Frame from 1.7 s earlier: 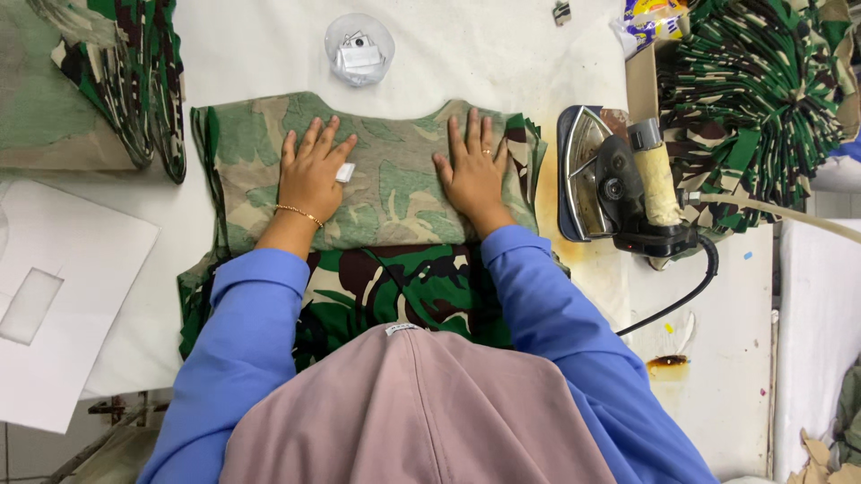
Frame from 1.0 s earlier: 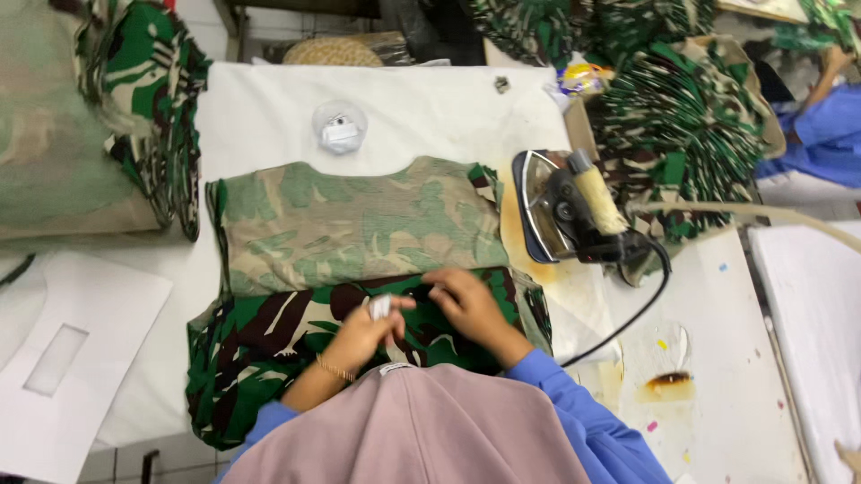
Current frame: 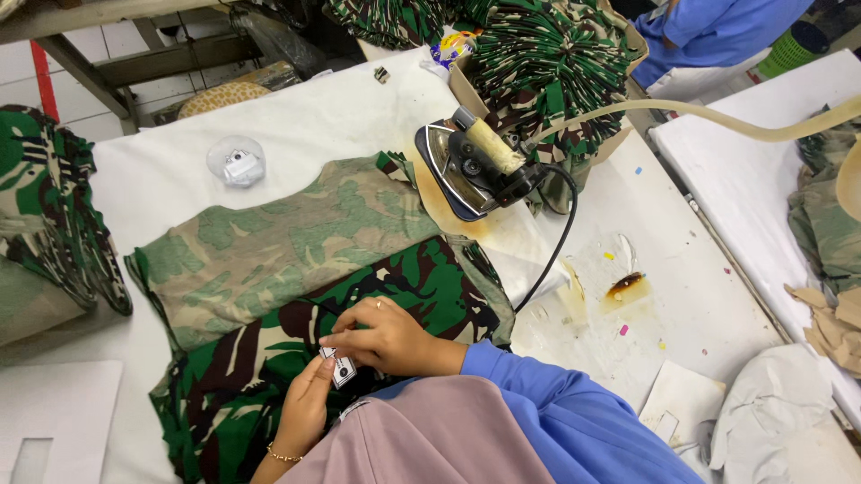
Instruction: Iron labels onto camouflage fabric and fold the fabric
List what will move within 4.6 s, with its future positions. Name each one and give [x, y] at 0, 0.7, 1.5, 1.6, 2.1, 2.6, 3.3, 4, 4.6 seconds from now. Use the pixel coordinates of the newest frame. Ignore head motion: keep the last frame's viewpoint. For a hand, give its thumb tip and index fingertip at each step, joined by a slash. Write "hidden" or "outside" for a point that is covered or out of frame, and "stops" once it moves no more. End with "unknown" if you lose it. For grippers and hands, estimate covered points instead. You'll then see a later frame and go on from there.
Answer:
bunch of white labels: [339, 367] [286, 379] [256, 347] [257, 344] [237, 331] [252, 234] [265, 237] [267, 236] [150, 305]
white printed label: hidden hidden hidden hidden [315, 278] [289, 213] [286, 223] stops
left hand: [330, 360]/[350, 357] [287, 384]/[300, 370] [253, 337]/[280, 330] [254, 338]/[280, 326] [254, 325]/[247, 320] [253, 243]/[251, 228] [279, 238]/[268, 216] [276, 238]/[268, 219] [159, 285]/[180, 276]
right hand: [336, 349]/[323, 341] [281, 363]/[283, 363] [257, 331]/[254, 334] [257, 332]/[257, 336] [329, 273]/[328, 271] [288, 220]/[284, 202] [291, 229]/[282, 212] [287, 223]/[280, 208] [441, 123]/[447, 86]

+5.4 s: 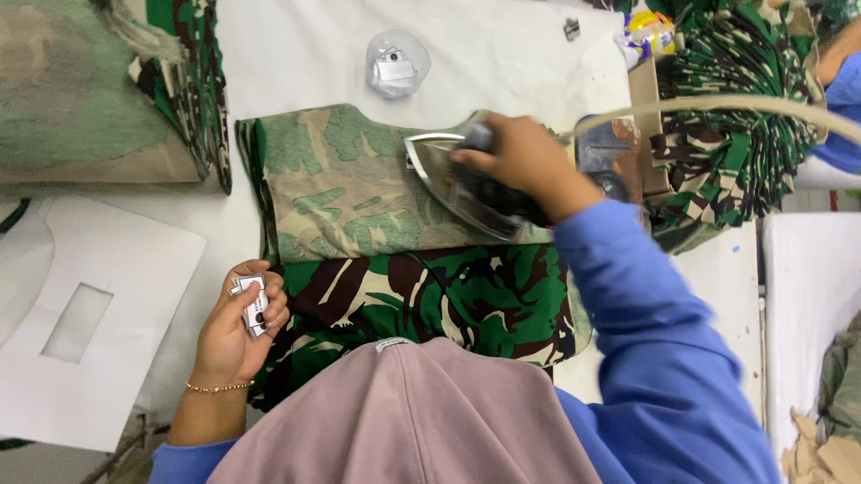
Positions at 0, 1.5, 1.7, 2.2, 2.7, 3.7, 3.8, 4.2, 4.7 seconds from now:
steam iron with taped handle: [482, 181] [629, 191] stops
camouflage fabric shirt panel: [417, 302] [417, 302] [426, 300] [419, 303] [413, 296] [408, 202] [408, 191] [399, 186] [417, 182]
left hand: [259, 286]/[264, 263] [320, 377]/[310, 374] [286, 399]/[279, 402] [305, 375]/[317, 368] [297, 370]/[302, 357] [308, 169]/[287, 156] [299, 156]/[286, 131] [296, 172]/[280, 130] [367, 217]/[370, 214]
right hand: [457, 159]/[479, 136] [323, 383]/[323, 352] [315, 369]/[328, 360] [384, 324]/[386, 302] [485, 334]/[473, 318] [528, 176]/[515, 168] [531, 153]/[516, 150] [518, 153]/[502, 133] [486, 215]/[488, 202]

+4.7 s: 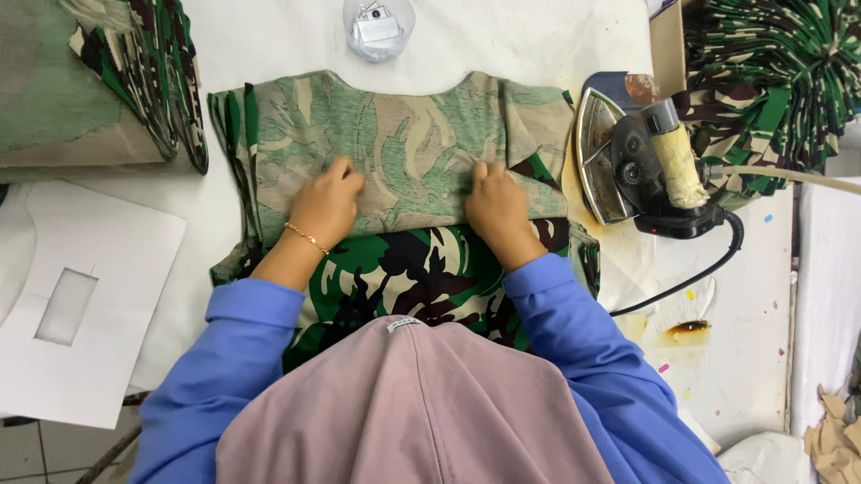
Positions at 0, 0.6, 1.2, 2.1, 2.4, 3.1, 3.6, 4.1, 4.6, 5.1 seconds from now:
bunch of white labels: hidden hidden [339, 151] [345, 274] [366, 323] [371, 356] hidden hidden hidden hidden
white printed label: hidden hidden hidden hidden hidden hidden [411, 255] [410, 129] stops
left hand: [348, 200]/[352, 196] [294, 125]/[330, 78] [363, 163]/[369, 133] [361, 246]/[371, 224] [366, 313]/[377, 259] [357, 316]/[386, 276] [392, 272]/[388, 268] [393, 148]/[386, 119] [391, 140]/[387, 115] [389, 141]/[386, 114]
right hand: [480, 193]/[482, 178] [427, 181]/[432, 145] [457, 126]/[466, 85] [470, 221]/[475, 197] [409, 309]/[407, 284] [391, 345]/[386, 349] [429, 255]/[430, 250] [417, 129]/[425, 115] [415, 138]/[419, 112] [413, 140]/[422, 108]

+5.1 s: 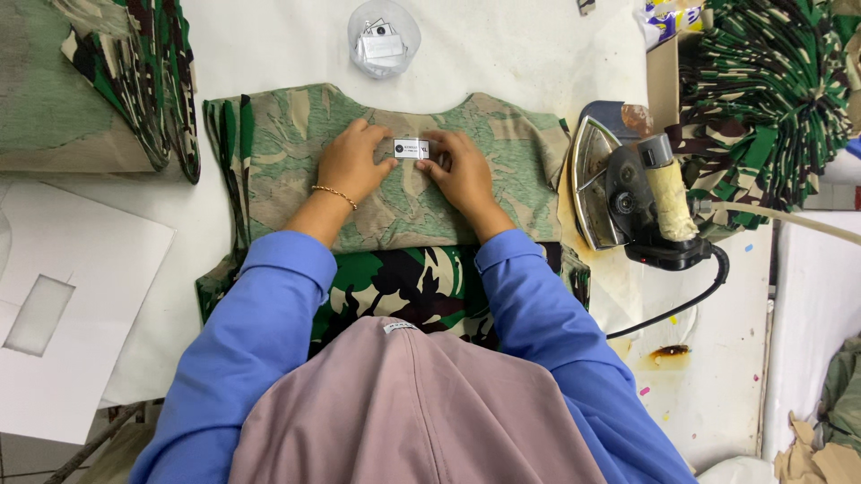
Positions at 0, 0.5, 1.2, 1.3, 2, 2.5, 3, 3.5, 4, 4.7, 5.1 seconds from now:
steam iron with taped handle: [632, 192] [625, 185] [434, 164] [431, 157] [615, 187] [628, 182] stops
bunch of white labels: hidden [258, 256] [269, 348] [272, 346] [266, 360] [253, 354] [209, 416] [220, 421] [328, 376] [276, 429] hidden
camouflage fabric shirt panel: [401, 288] [401, 288] [401, 288] [401, 288] [401, 288] [401, 288] [417, 277] [405, 283] [401, 277] [390, 280] [394, 277]
left hand: [391, 164]/[390, 137] [271, 220]/[286, 205] [274, 308]/[287, 293] [274, 306]/[288, 292] [281, 316]/[294, 307] [277, 345]/[284, 329] [231, 401]/[238, 386] [239, 405]/[241, 391] [366, 360]/[340, 343] [297, 393]/[293, 412] [309, 375]/[315, 332]
right hand: [416, 164]/[426, 132] [639, 153]/[644, 151] [399, 140]/[432, 120] [395, 127]/[429, 112] [610, 141]/[622, 154] [372, 295]/[368, 264] [302, 403]/[294, 371] [368, 321]/[369, 319] [379, 423]/[372, 422] [510, 377]/[510, 368] [468, 391]/[464, 373]

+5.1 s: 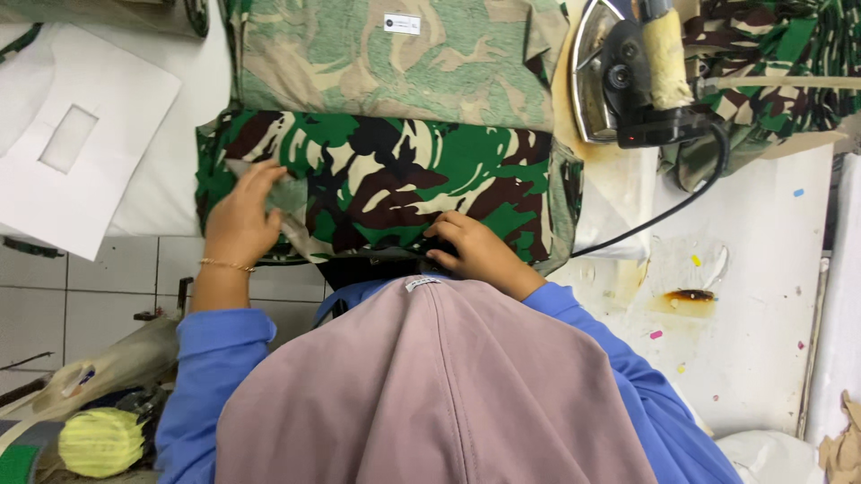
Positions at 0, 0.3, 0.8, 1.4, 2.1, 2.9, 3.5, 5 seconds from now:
camouflage fabric shirt panel: [390, 186] [384, 181] [366, 182] [381, 105] [387, 60] [396, 62] [396, 61] [385, 61]
left hand: [276, 212]/[284, 172] [228, 181]/[231, 169] [198, 165]/[198, 162] [237, 44]/[247, 27] [257, 13]/outside [361, 6]/outside [296, 31]/[293, 10] [357, 141]/[367, 131]
right hand: [429, 254]/[426, 236] [386, 253]/[388, 204] [517, 214]/[508, 211] [525, 84]/[511, 54] [504, 41]/outside [403, 38]/outside [463, 59]/[477, 13] [364, 157]/[368, 125]

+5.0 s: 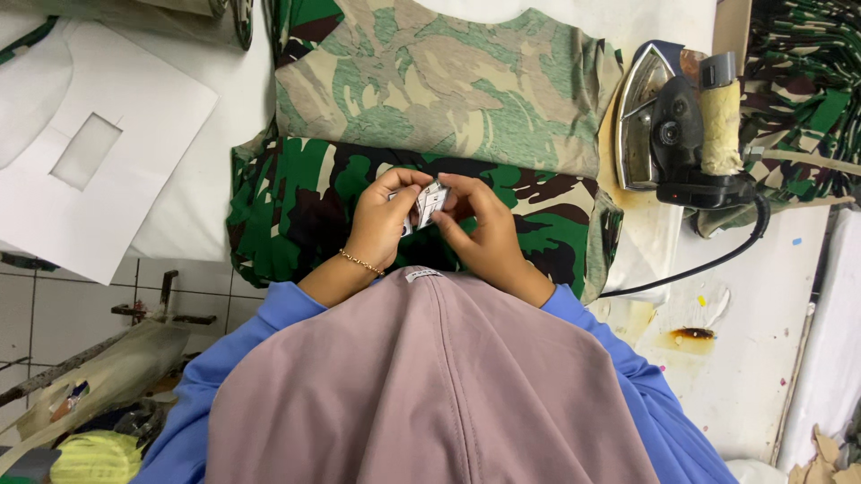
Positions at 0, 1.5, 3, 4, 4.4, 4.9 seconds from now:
steam iron with taped handle: [679, 128] [679, 128] [667, 133] [486, 71] [570, 96] [670, 128]
bunch of white labels: [414, 211] hidden [359, 154] stops
white printed label: [432, 203] [453, 55] stops
left hand: [417, 186]/[428, 177] [439, 70]/[438, 41] [364, 150]/[364, 130] [366, 144]/[366, 128] [366, 144]/[368, 128] [362, 139]/[369, 129]
right hand: [434, 212]/[442, 181] [463, 70]/[469, 44] [683, 97]/[703, 109] [470, 11]/[495, 13] [570, 18]/[597, 23] [698, 90]/[742, 63]

